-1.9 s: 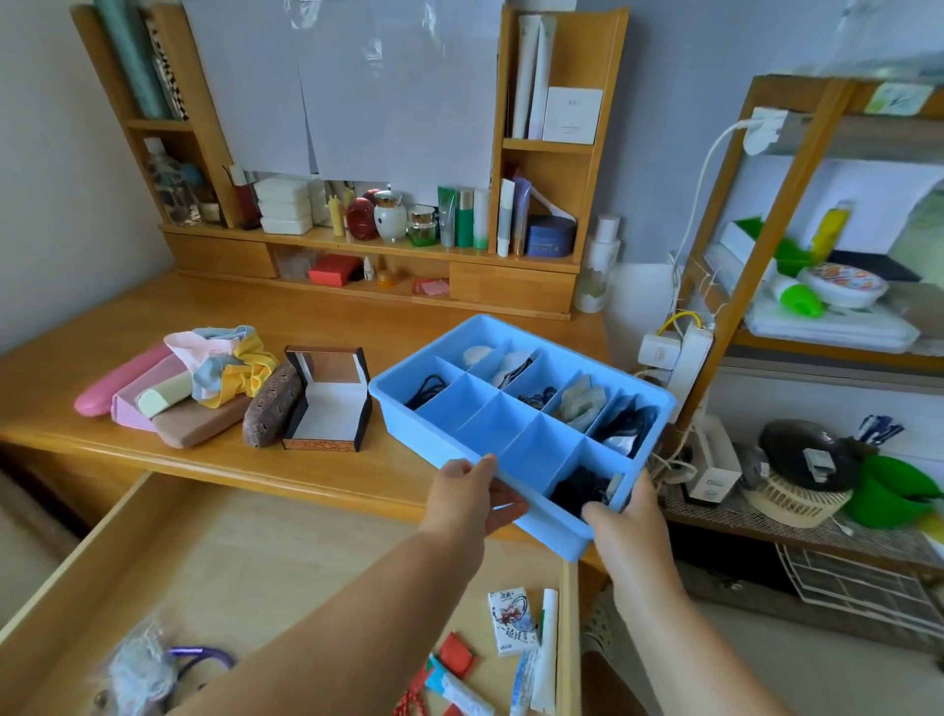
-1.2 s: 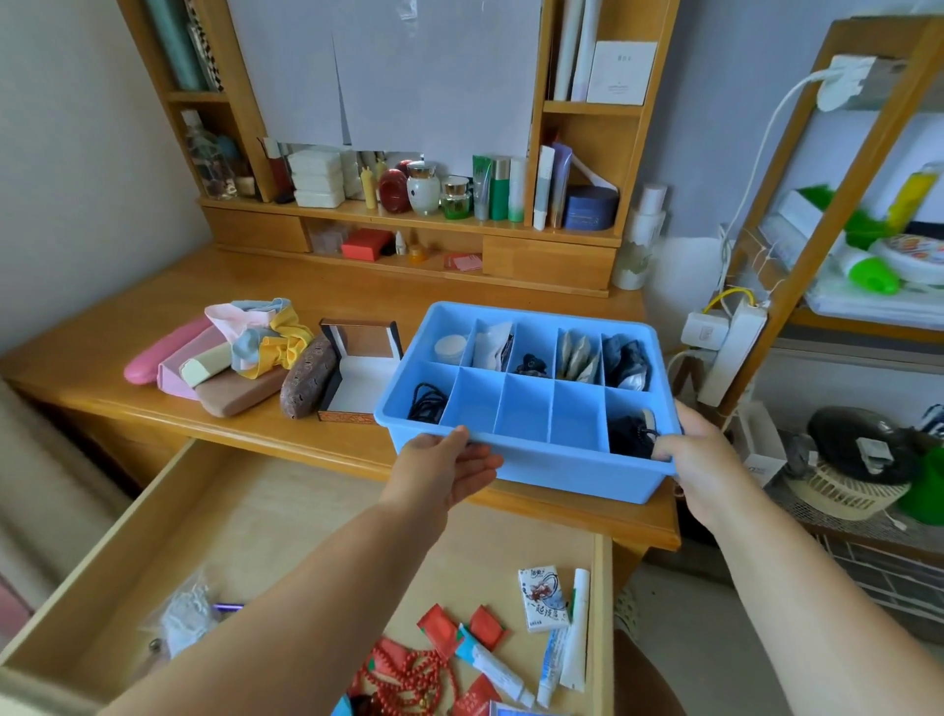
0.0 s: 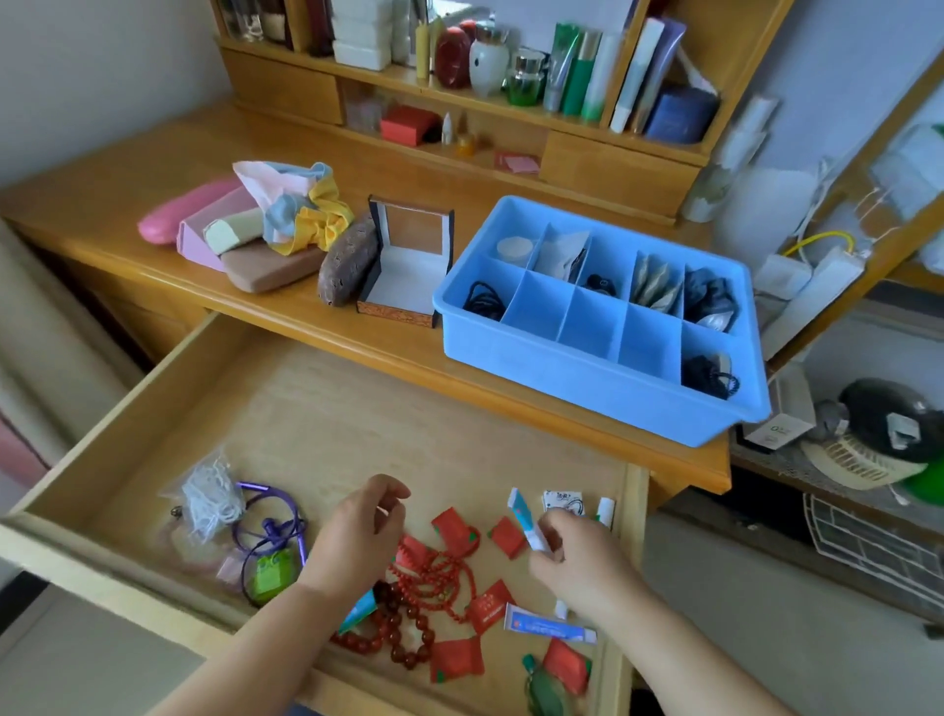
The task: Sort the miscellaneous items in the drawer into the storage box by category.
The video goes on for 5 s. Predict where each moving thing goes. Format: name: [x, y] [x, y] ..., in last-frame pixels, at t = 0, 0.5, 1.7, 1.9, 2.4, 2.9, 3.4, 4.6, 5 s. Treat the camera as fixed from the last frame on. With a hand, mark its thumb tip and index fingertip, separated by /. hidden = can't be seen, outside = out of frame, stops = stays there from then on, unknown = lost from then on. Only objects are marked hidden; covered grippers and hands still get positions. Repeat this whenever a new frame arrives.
teal and white ointment tube: [528, 526] [663, 341] [640, 360] [640, 360] hidden hidden hidden hidden hidden
white tube with blue label: [562, 605] [562, 605] [589, 514] [594, 510] [662, 348] [653, 360] [653, 360] hidden hidden
blue ointment tube with white cap: [549, 626] [549, 626] [565, 635] [555, 626] [514, 531] [646, 365] [681, 326] hidden hidden
long white tube: [603, 517] [603, 517] [603, 517] [603, 517] [603, 517] [603, 517] [603, 517] [685, 341] hidden
left hand: [397, 507]/[409, 500] [382, 495]/[396, 484] [537, 629]/[549, 602] [534, 615]/[531, 594] [505, 549]/[504, 551] [609, 372]/[618, 389] [585, 475]/[602, 435] [633, 328]/[597, 381] [673, 340]/[648, 353]
right hand: [533, 546]/[537, 547] [653, 339]/[633, 326] [619, 469]/[604, 474] [607, 473]/[611, 486] [657, 333]/[650, 319] [609, 417]/[605, 401] [682, 321]/[684, 313] [754, 287]/[695, 295] [739, 292]/[690, 300]

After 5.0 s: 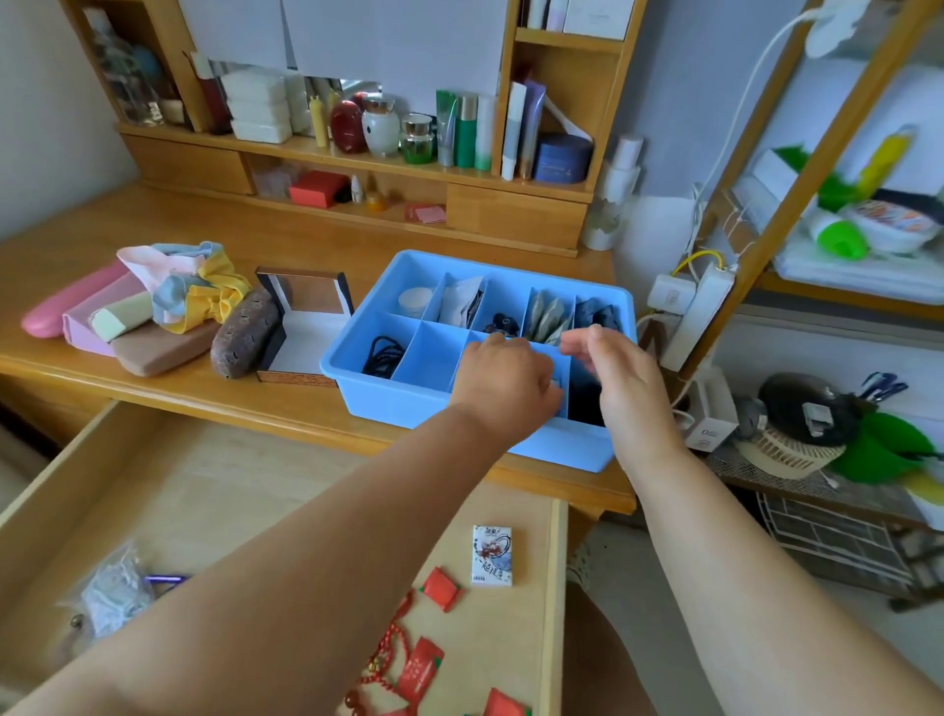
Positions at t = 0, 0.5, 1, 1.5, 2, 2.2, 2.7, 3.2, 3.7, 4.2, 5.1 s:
small green glass bottle: outside outside outside [446, 659] [427, 478] [505, 377] [525, 380] [538, 382] stops
turquoise tissue pack: [256, 680] [256, 680] [256, 680] [256, 680] [256, 680] [256, 680] [256, 680] [276, 698] [343, 593] [445, 514] [451, 539]
left hand: [555, 374]/[530, 391] [504, 448]/[513, 417] outside [454, 664]/[453, 645] [430, 468]/[435, 475] [396, 475]/[408, 477] [248, 578]/[258, 562] [282, 687]/[266, 638] [314, 551]/[333, 583] [260, 589]/[267, 572] [271, 575]/[286, 540]
right hand: [594, 326]/[557, 337] [516, 366]/[529, 394] [548, 386]/[549, 400] [535, 394]/[534, 392] [435, 477]/[431, 476] [518, 371]/[512, 374] [513, 357]/[530, 397] [342, 685]/[340, 662] [348, 587]/[343, 593] [456, 517]/[451, 506] [470, 554]/[488, 510]

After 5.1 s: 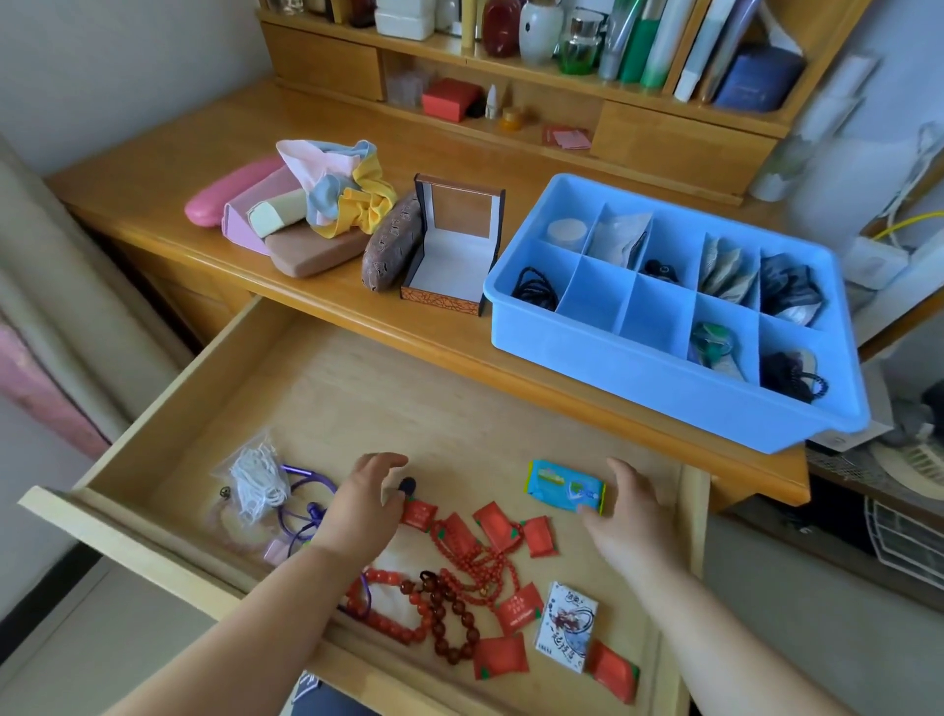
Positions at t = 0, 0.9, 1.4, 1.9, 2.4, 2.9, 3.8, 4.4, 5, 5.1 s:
small white illustrated packet: [566, 626] [539, 490] [581, 192] [572, 216] [565, 236] stops
long red bead necklace: [475, 573] [475, 573] [475, 573] [475, 573] [475, 573] [522, 584] [537, 496] [499, 481] [533, 515] [551, 521]
left hand: [393, 488]/[406, 458] [434, 504]/[446, 486] [410, 486]/[425, 471] [402, 474]/[418, 461] [398, 565]/[409, 549] [517, 579]/[515, 554] [372, 425]/[359, 428] [340, 418]/[338, 438] [474, 419]/[453, 441] [422, 426]/[397, 450]
right hand: [586, 507]/[607, 467] [546, 505]/[542, 467] [596, 183]/[590, 169] [564, 248]/[550, 231] [480, 605]/[469, 573] [533, 552]/[522, 553] [698, 477]/[688, 511] [705, 456]/[704, 477] [588, 456]/[582, 494] [614, 451]/[612, 495]

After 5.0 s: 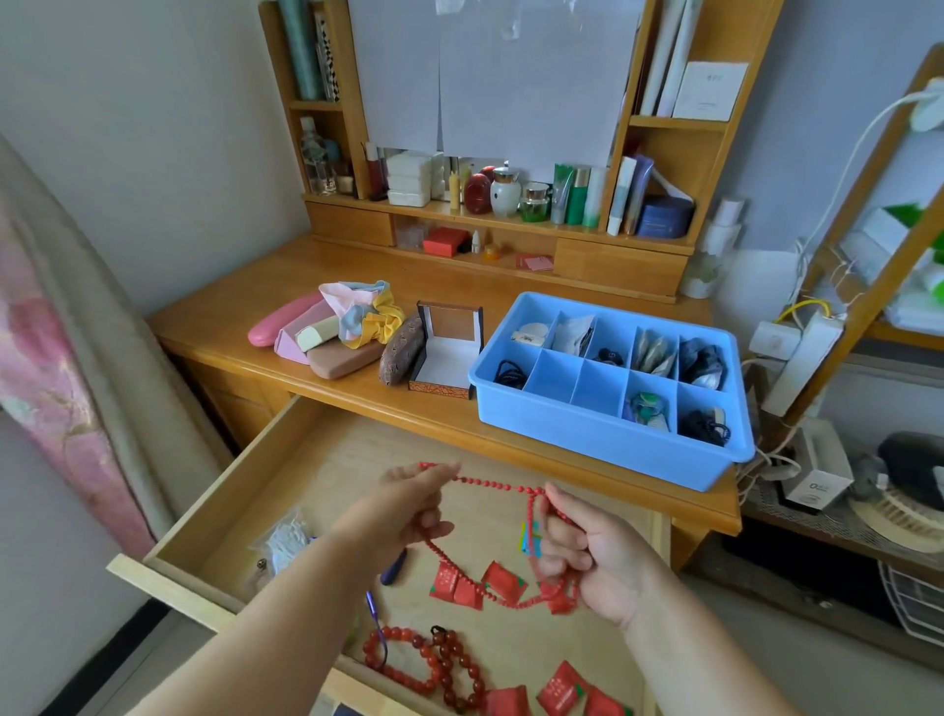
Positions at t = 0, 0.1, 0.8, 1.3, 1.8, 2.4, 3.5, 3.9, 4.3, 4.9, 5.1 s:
long red bead necklace: [504, 531] [518, 537] [516, 545] [525, 511] [538, 524] [511, 474] [502, 376] [511, 379] stops
purple neckband earphones: [373, 610] [373, 610] [373, 610] [373, 610] [373, 610] [373, 610] [373, 610] [349, 568] [429, 500] [516, 527] [526, 523]
left hand: [461, 468]/[447, 485] [424, 476]/[406, 496] [535, 491]/[517, 481] [449, 491]/[448, 507] [540, 505]/[549, 478] [486, 503]/[482, 470] [323, 534]/[345, 509] [346, 545]/[361, 538] [420, 491]/[424, 488] [497, 527]/[524, 517] [485, 513]/[505, 510]
right hand: [542, 486]/[539, 514] [561, 482]/[561, 514] [520, 514]/[503, 519] [570, 481]/[555, 481] [533, 516]/[523, 511] [508, 462]/[492, 447] [495, 358]/[502, 374] [454, 547]/[450, 548] [468, 498]/[448, 517] [513, 546]/[502, 544] [532, 544]/[515, 515]

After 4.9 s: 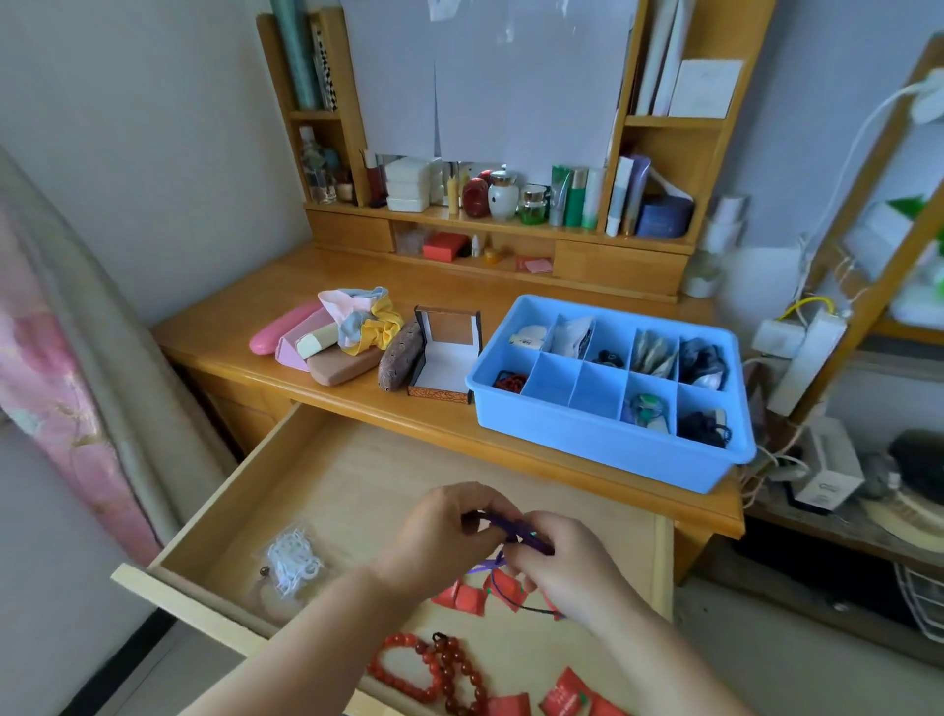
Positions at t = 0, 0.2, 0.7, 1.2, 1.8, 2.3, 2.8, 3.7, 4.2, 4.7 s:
purple neckband earphones: [509, 533] [522, 532] [533, 554] [462, 501] [459, 500] [454, 458] [472, 506] [477, 517] [467, 542] [490, 565]
left hand: [494, 533]/[521, 521] [483, 518]/[502, 515] [481, 533]/[522, 533] [385, 470]/[390, 484] [357, 466]/[363, 453] [393, 412]/[406, 413] [486, 432]/[492, 443] [373, 445]/[389, 440] [386, 491]/[401, 488] [380, 537]/[401, 533]
right hand: [511, 551]/[499, 549] [530, 549]/[512, 520] [543, 522]/[537, 533] [618, 473]/[619, 482] [634, 470]/[644, 474] [604, 524]/[601, 521] [479, 499]/[467, 493] [601, 500]/[587, 506] [589, 501]/[557, 499] [589, 484]/[562, 496]

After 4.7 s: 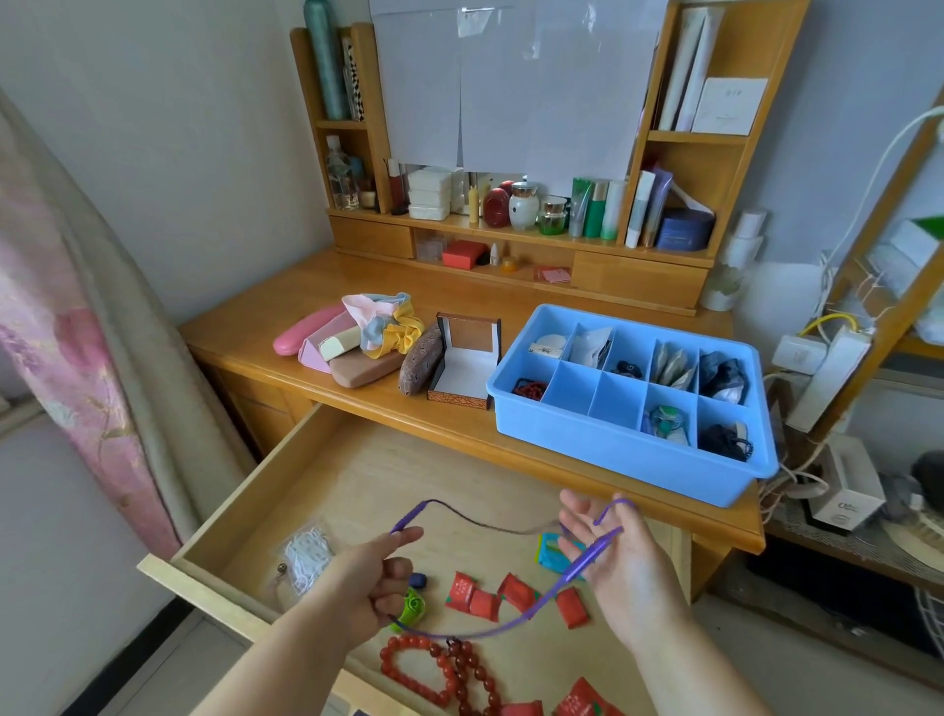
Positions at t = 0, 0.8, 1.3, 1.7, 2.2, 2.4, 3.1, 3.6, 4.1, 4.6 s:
purple neckband earphones: [516, 568] [465, 529] [502, 472] [413, 475] [406, 473] [426, 521] [495, 524] [493, 540] [492, 539] [496, 546]
left hand: [400, 539]/[419, 536] [495, 441]/[503, 409] [503, 369]/[497, 315] [332, 384]/[351, 357] [290, 400]/[302, 388] [336, 469]/[345, 448] [502, 499]/[504, 472] [493, 488]/[508, 480] [499, 472]/[496, 460] [501, 451]/[492, 427]
right hand: [609, 493]/[581, 505] [543, 497]/[557, 456] [473, 554]/[466, 533] [544, 543]/[550, 558] [577, 542]/[577, 560] [567, 495]/[546, 490] [504, 492]/[484, 463] [513, 489]/[501, 491] [502, 469]/[510, 472] [508, 461]/[498, 456]

